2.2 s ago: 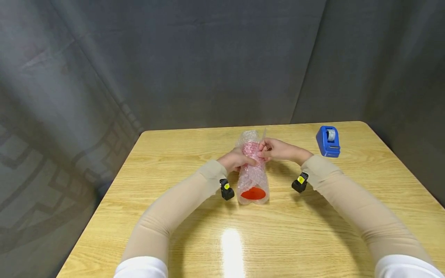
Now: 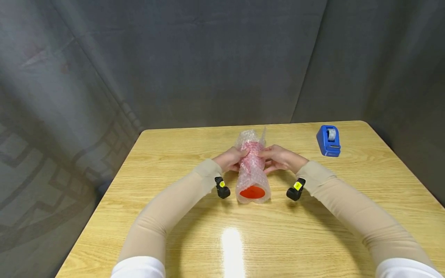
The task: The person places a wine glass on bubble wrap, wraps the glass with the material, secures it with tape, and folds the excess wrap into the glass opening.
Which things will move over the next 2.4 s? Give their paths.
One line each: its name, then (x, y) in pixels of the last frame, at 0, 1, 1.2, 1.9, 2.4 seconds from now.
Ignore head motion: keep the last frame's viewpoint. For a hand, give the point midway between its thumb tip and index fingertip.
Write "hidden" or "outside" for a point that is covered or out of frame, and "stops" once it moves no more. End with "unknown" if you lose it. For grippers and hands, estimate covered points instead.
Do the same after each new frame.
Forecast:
red wine glass in bubble wrap: (252, 165) (252, 166) (252, 166) (253, 165) (257, 147)
left hand: (251, 152) (255, 154) (256, 155) (256, 155) (257, 140)
right hand: (259, 156) (259, 156) (260, 157) (261, 159) (268, 144)

